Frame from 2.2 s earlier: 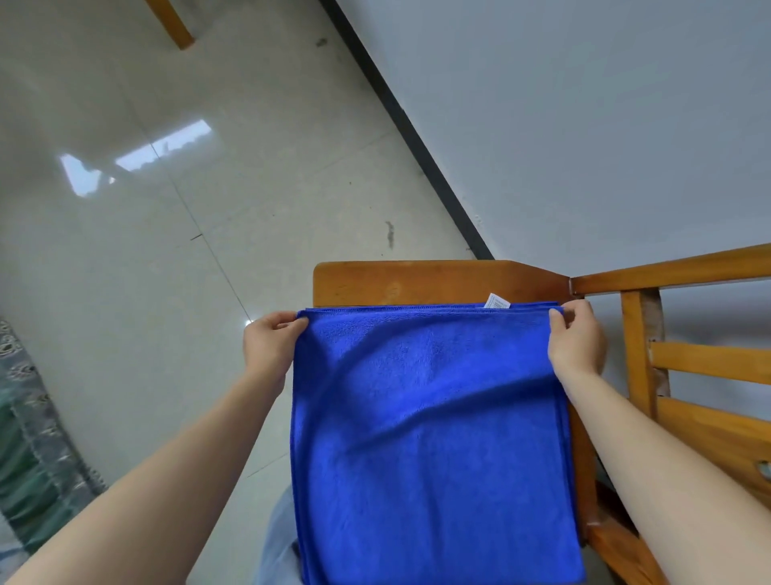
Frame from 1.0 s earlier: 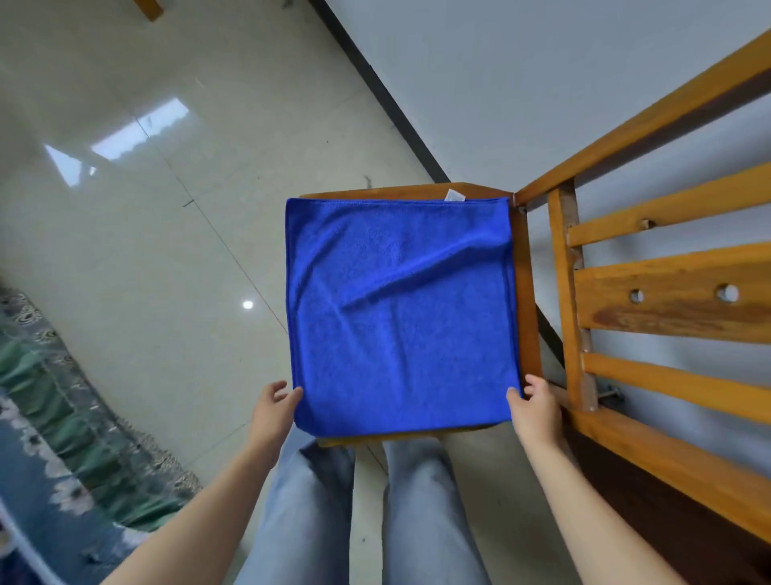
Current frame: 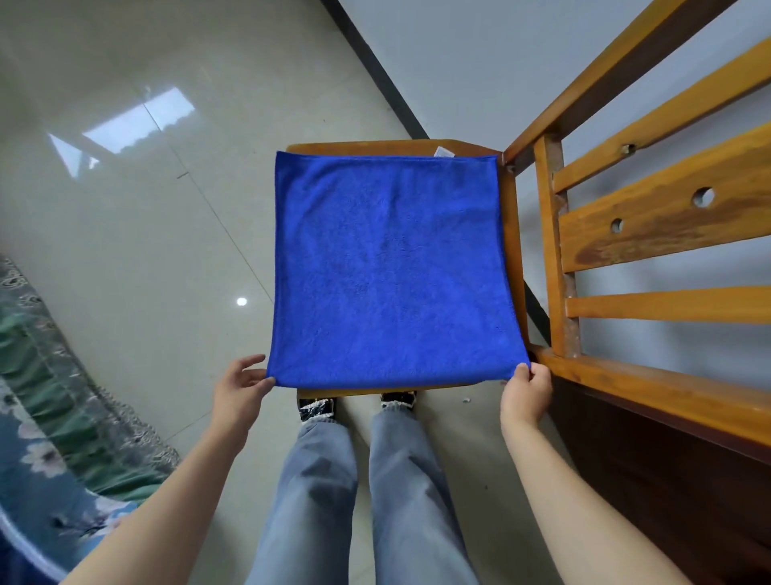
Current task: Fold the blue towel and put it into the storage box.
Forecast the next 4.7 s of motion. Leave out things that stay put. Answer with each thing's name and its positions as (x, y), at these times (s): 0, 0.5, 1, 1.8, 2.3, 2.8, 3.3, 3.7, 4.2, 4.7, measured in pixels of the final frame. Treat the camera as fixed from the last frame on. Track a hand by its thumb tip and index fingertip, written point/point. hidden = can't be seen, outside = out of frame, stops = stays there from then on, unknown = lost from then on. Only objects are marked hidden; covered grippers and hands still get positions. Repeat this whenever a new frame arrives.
blue towel: (393, 271) (393, 278) (394, 285) (386, 301) (385, 277) (390, 271) (393, 263) (388, 239) stops
left hand: (270, 381)/(266, 359) (288, 400)/(284, 373) (294, 396)/(294, 393) (256, 378)/(264, 370) (233, 334)/(246, 329) (289, 310)/(274, 297) (264, 302)/(268, 298) (258, 210)/(254, 207) (296, 193)/(265, 181) (279, 267)/(278, 275)
right hand: (524, 366)/(513, 365) (497, 375)/(498, 395) (495, 380)/(501, 381) (536, 381)/(544, 370) (528, 322)/(530, 318) (498, 285)/(501, 289) (514, 290)/(514, 291) (523, 228)/(522, 231) (486, 220)/(505, 206) (480, 282)/(504, 271)

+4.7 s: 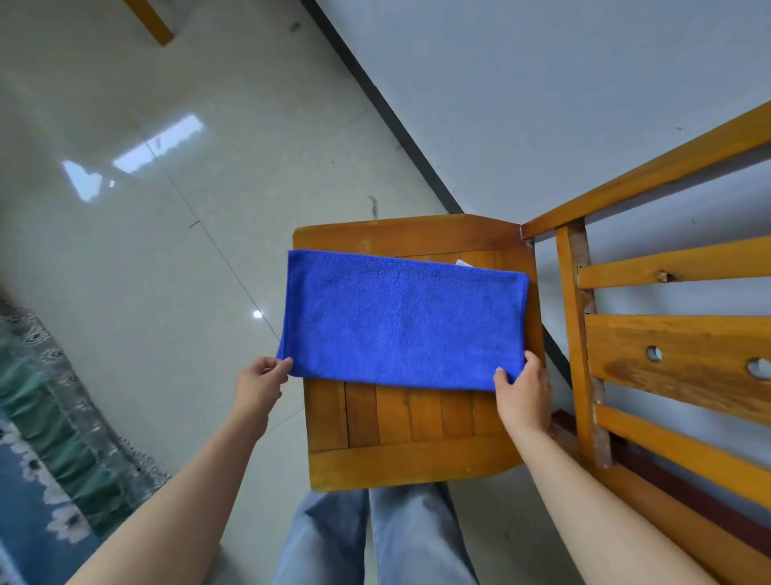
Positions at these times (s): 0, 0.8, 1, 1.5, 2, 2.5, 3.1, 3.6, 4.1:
blue towel: (406, 322) (415, 340) (412, 340) (412, 345) (385, 345) (386, 343) (386, 340) (369, 386) hidden
left hand: (288, 357)/(288, 368) (352, 417)/(360, 390) (382, 410)/(391, 376) (354, 400)/(351, 369) (322, 380)/(331, 366) (342, 416)/(350, 392) (343, 411)/(358, 369) (292, 442)/(310, 391) unknown
right hand: (499, 367)/(525, 351) (511, 363)/(518, 369) (512, 358)/(521, 362) (459, 372)/(468, 362) (353, 377)/(355, 373) (426, 442)/(406, 402) (430, 385)/(411, 375) (423, 430)/(398, 402) unknown

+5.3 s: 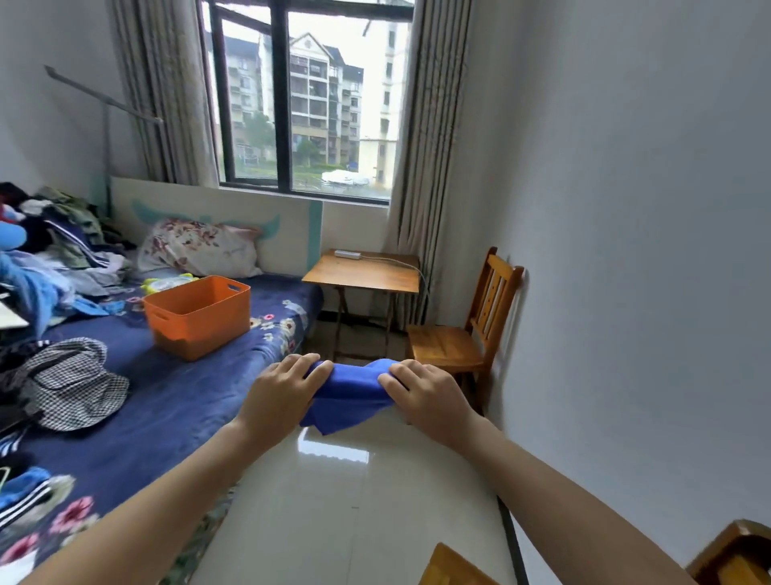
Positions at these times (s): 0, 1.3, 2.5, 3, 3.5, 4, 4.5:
blue towel: (351, 392) (254, 321) (279, 285) (282, 275) (235, 264) (210, 280) (216, 311)
left hand: (306, 395)/(324, 362) (225, 336)/(236, 310) (263, 294)/(267, 286) (281, 292)/(274, 276) (231, 282)/(225, 265) (194, 280)/(195, 279) (223, 326)/(221, 326)
right hand: (394, 381)/(385, 372) (282, 306)/(273, 304) (295, 278)/(291, 276) (296, 274)/(288, 267) (247, 257)/(241, 257) (222, 271)/(218, 273) (240, 307)/(234, 308)

